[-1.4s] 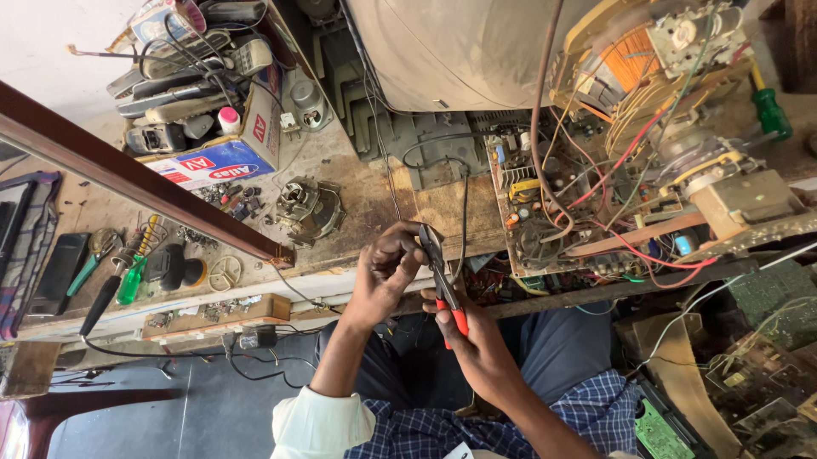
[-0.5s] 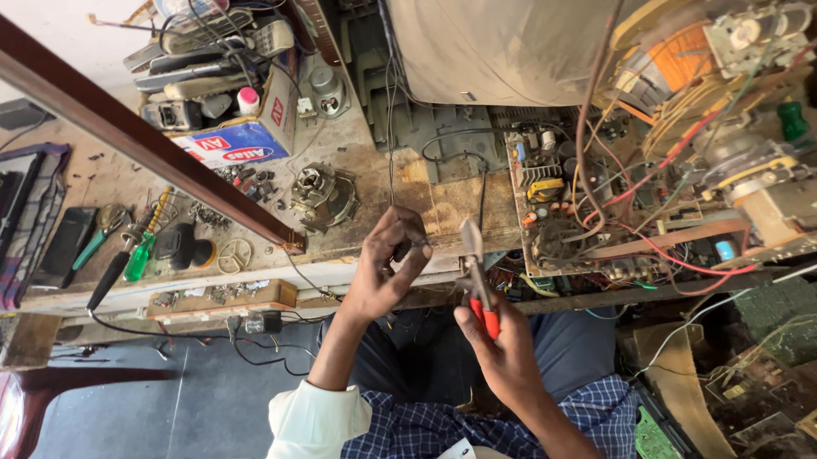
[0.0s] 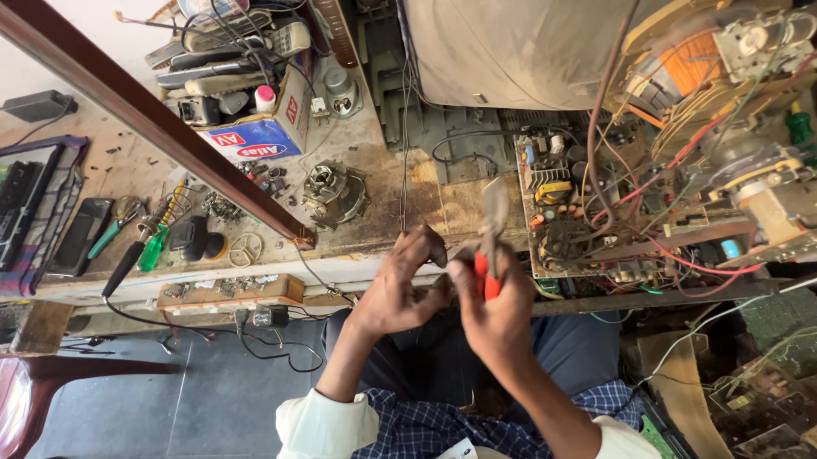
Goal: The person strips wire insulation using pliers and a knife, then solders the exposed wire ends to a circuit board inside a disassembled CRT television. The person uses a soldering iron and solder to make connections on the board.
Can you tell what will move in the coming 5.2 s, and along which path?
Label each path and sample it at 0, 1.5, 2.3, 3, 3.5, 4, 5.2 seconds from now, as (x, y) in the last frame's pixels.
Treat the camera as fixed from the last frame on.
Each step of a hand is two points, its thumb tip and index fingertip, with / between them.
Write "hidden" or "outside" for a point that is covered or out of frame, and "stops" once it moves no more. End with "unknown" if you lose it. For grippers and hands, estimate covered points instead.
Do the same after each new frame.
red-handled pliers: (490, 242) (455, 272) (445, 268) (476, 288) (402, 199) (429, 201) (429, 201)
thin black wire pair: (405, 185) (395, 182) (405, 178) (380, 187) (368, 169) (387, 182) hidden
left hand: (443, 287)/(439, 259) (427, 244)/(425, 253) (425, 240)/(414, 250) (385, 250)/(388, 250) (394, 262)/(395, 247) (423, 271)/(428, 258) (429, 278)/(423, 253)
right hand: (453, 260)/(466, 247) (450, 302)/(448, 287) (434, 297)/(438, 294) (464, 315)/(474, 297) (407, 225)/(414, 204) (442, 258)/(440, 251) unknown

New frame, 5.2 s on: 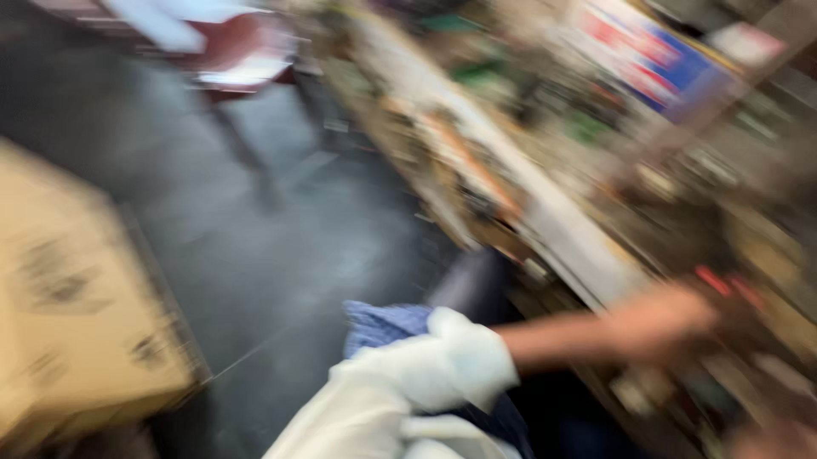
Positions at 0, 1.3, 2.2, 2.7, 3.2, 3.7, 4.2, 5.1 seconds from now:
left hand: (695, 371)/(728, 353) (783, 448)/(784, 445) (773, 383)/(763, 379) (799, 434)/(803, 425) (802, 395)/(810, 394) outside outside (811, 420)/outside

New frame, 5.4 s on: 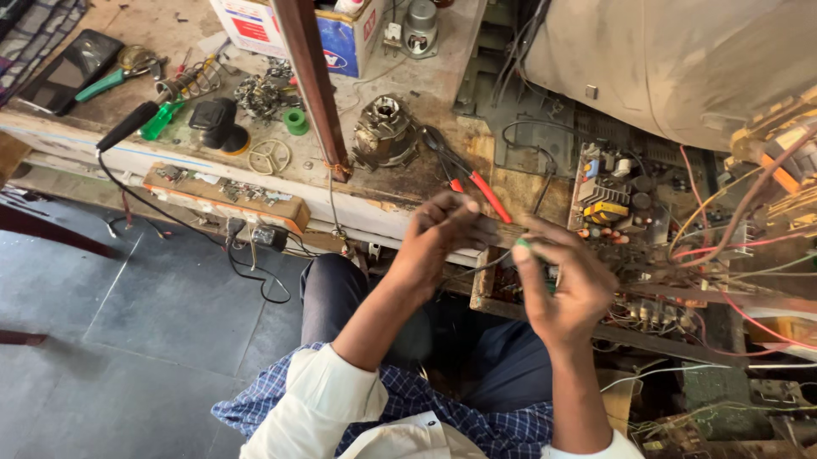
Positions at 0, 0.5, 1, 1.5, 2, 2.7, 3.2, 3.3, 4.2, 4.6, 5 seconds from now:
green-handled knife: (521, 244) (527, 234) (509, 255) (510, 257) (511, 262) (506, 281) (504, 275) (505, 274) (530, 267) (535, 261) (534, 257)
left hand: (471, 209)/(478, 210) (489, 221)/(493, 226) (498, 232)/(501, 237) (502, 238)/(503, 243) (502, 250)/(501, 243) (496, 242)/(501, 233) (496, 244)/(505, 235) (496, 249)/(504, 239) (493, 239)/(491, 230) (492, 248)/(501, 234) (492, 236)/(494, 235)
right hand: (519, 244)/(523, 237) (525, 244)/(529, 220) (521, 254)/(510, 233) (520, 258)/(511, 238) (521, 262)/(515, 241) (518, 273)/(510, 252) (517, 267)/(507, 252) (519, 262)/(509, 247) (509, 242)/(516, 228) (516, 236)/(526, 220) (510, 247)/(511, 238)

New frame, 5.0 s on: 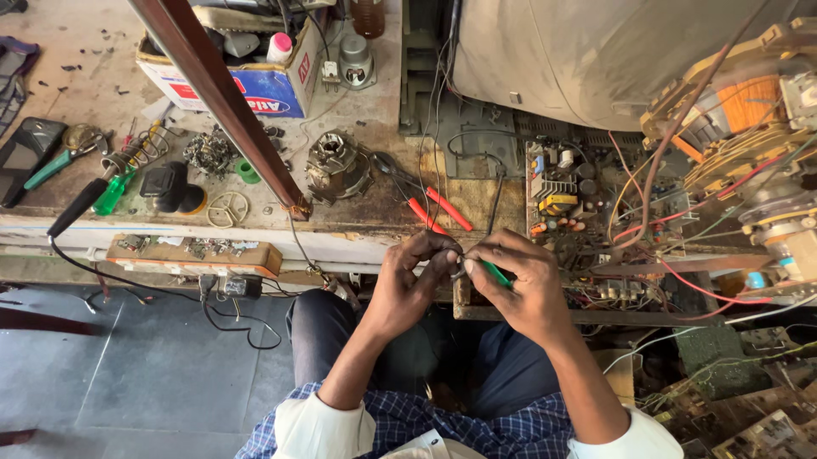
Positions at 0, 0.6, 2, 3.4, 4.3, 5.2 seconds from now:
green-handled knife: (493, 270) (491, 278) (466, 270) (473, 294) (467, 299) (479, 257)
thin black wire pair: (428, 159) (429, 163) (427, 161) (429, 166) (427, 166) (414, 169)
right hand: (469, 265)/(468, 256) (474, 265)/(473, 249) (470, 257)/(466, 241) (484, 281)/(477, 267) (479, 288)/(474, 275) (477, 258)/(473, 240)

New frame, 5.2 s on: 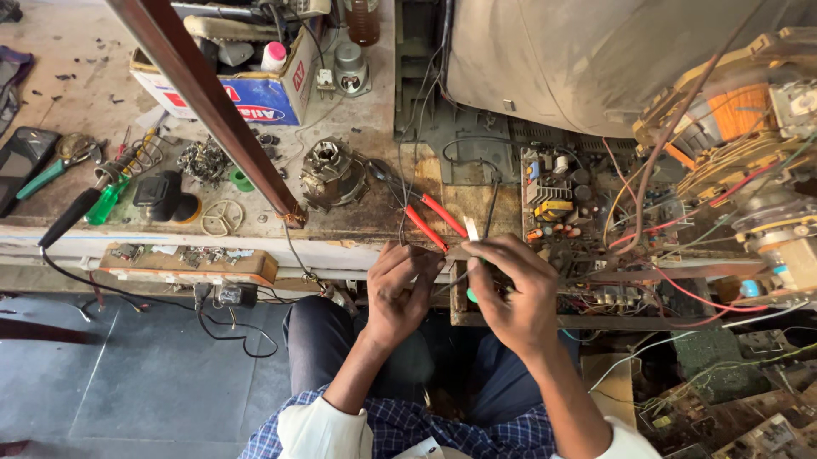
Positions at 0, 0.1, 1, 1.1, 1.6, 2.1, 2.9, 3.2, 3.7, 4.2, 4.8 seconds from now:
green-handled knife: (474, 259) (468, 258) (475, 262) (473, 264) (468, 267) (466, 267) (463, 268) (459, 286) (453, 312) (449, 335) (489, 299)
thin black wire pair: (408, 172) (409, 172) (425, 169) (421, 171) (427, 170) (420, 170) (426, 170) (428, 180) (437, 180) (407, 177) (427, 173)
left hand: (437, 265)/(438, 261) (438, 269)/(439, 264) (442, 280)/(454, 252) (442, 278)/(455, 250) (444, 279)/(456, 259) (443, 273)/(451, 257) (440, 264)/(444, 260) (438, 263)/(440, 265) (443, 274)/(429, 278) (416, 260)/(420, 264) (431, 266)/(444, 255)
right hand: (472, 260)/(468, 242) (463, 265)/(460, 246) (465, 252)/(466, 243) (466, 254)/(464, 243) (465, 262)/(466, 246) (461, 265)/(463, 253) (459, 270)/(455, 257) (459, 277)/(457, 258) (439, 291)/(449, 259) (456, 315)/(457, 307) (485, 317)/(486, 301)

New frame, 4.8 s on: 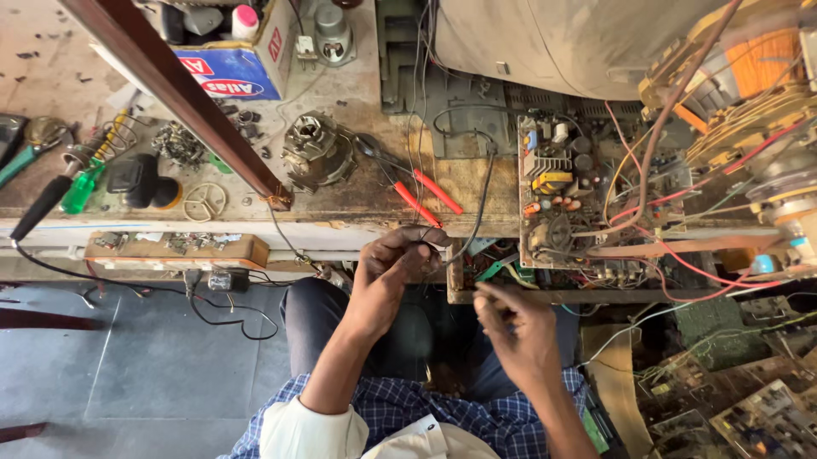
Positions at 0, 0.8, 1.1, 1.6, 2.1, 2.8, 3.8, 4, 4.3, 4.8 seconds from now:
thin black wire pair: (414, 150) (423, 193) (425, 206) (441, 227) (426, 155) (407, 174) (405, 180) (405, 181) (404, 178) (411, 179)
small round flux tin: hidden hidden outside outside (766, 371) (436, 265) (426, 275) (424, 277) (433, 269) (422, 276)
left hand: (421, 250)/(436, 237) (425, 263)/(435, 243) (430, 257)/(436, 245) (443, 253)/(445, 240) (433, 247)/(431, 247) (428, 253)/(430, 259) (431, 250)/(434, 254) (432, 251)/(434, 253) (429, 254)/(432, 255) (435, 258)/(438, 261)
right hand: (481, 300)/(482, 283) (469, 269)/(470, 250) (581, 323)/(571, 317) (802, 217)/outside (812, 358)/outside (450, 268)/(500, 219) (444, 276)/(489, 232) (444, 277)/(488, 234) (448, 271)/(497, 229) (442, 274)/(478, 229)

